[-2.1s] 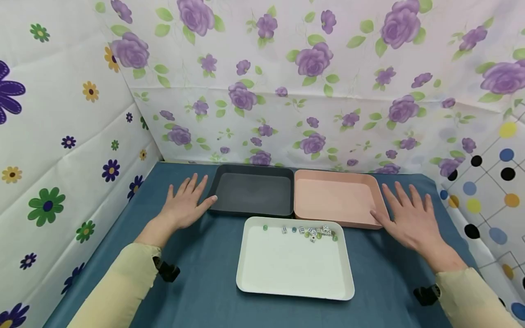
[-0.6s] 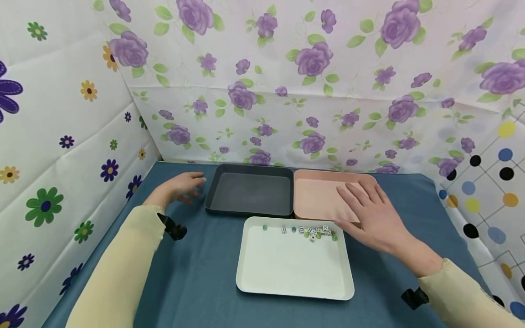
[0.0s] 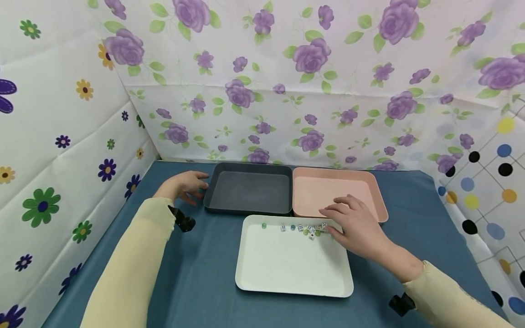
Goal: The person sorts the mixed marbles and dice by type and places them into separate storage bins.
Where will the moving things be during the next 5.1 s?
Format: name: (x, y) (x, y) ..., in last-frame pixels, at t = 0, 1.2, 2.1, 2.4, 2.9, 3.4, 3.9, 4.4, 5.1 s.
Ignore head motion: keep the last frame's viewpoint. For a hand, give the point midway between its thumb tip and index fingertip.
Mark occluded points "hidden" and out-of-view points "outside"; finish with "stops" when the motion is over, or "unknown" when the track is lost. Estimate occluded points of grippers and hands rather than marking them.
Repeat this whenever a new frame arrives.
white die: (312, 237) (312, 237) (312, 237) (312, 241) (310, 248) (309, 249) (309, 249) (317, 234) (339, 202)
right hand: (318, 218) (313, 233) (310, 234) (310, 238) (307, 245) (306, 249) (307, 248) (314, 233) (336, 204)

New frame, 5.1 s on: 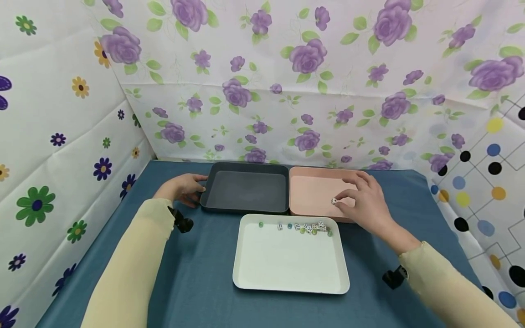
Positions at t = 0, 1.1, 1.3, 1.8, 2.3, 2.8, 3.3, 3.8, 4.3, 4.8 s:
white die: (335, 200) (349, 190) (347, 192) stops
right hand: (333, 202) (346, 193) (345, 193) (342, 194) (340, 194) (343, 188) (341, 188) (337, 196) (328, 206) (326, 210)

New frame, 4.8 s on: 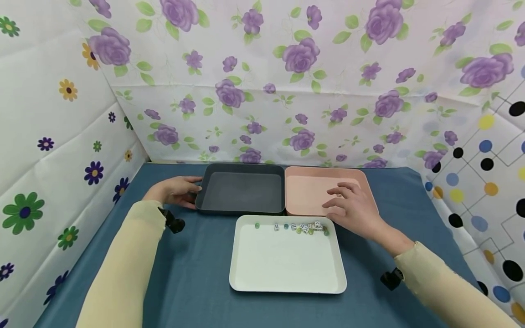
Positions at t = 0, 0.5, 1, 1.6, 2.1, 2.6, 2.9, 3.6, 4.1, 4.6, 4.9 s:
white die: (317, 223) (317, 223) (317, 223) (317, 224) (319, 224) (326, 209) (337, 193) (344, 181) (347, 179) (348, 183) (349, 191)
right hand: (322, 210) (318, 220) (316, 223) (314, 224) (315, 225) (324, 210) (335, 195) (341, 182) (344, 182) (346, 186) (346, 192)

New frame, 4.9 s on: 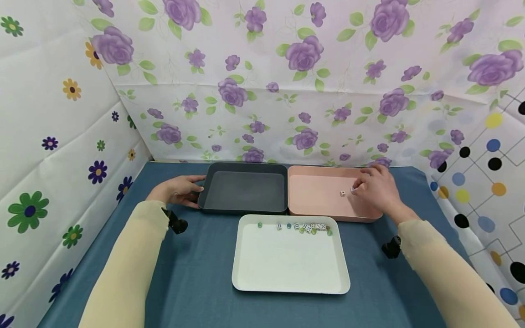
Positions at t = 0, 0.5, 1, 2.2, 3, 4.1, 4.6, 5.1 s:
right hand: (350, 191) (347, 198) (347, 193) (342, 192) (338, 186) (314, 209) (308, 226) (307, 230)

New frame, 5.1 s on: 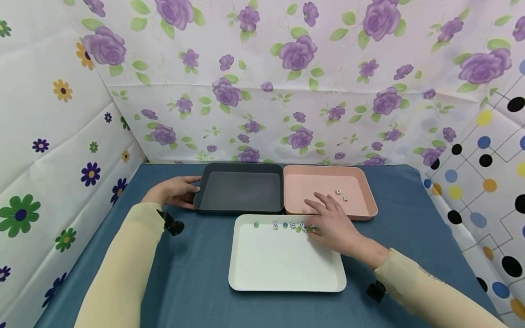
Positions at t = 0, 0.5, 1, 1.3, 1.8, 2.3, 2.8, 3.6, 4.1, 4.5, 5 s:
white die: (305, 230) (306, 235) (308, 239) (308, 239) (307, 239) (313, 218) (321, 197) (333, 180) (336, 176) (335, 181) (333, 194)
right hand: (303, 229) (303, 235) (304, 238) (305, 238) (305, 238) (312, 217) (321, 198) (332, 181) (334, 179) (334, 184) (331, 194)

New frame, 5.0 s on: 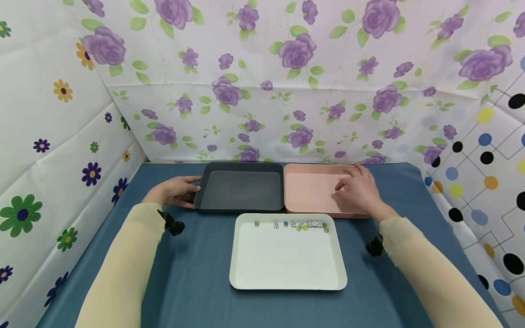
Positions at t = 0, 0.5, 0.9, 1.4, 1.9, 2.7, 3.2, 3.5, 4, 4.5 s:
right hand: (331, 193) (330, 196) (329, 197) (330, 197) (330, 197) (330, 190) (325, 187) (320, 187) (310, 192) (297, 199)

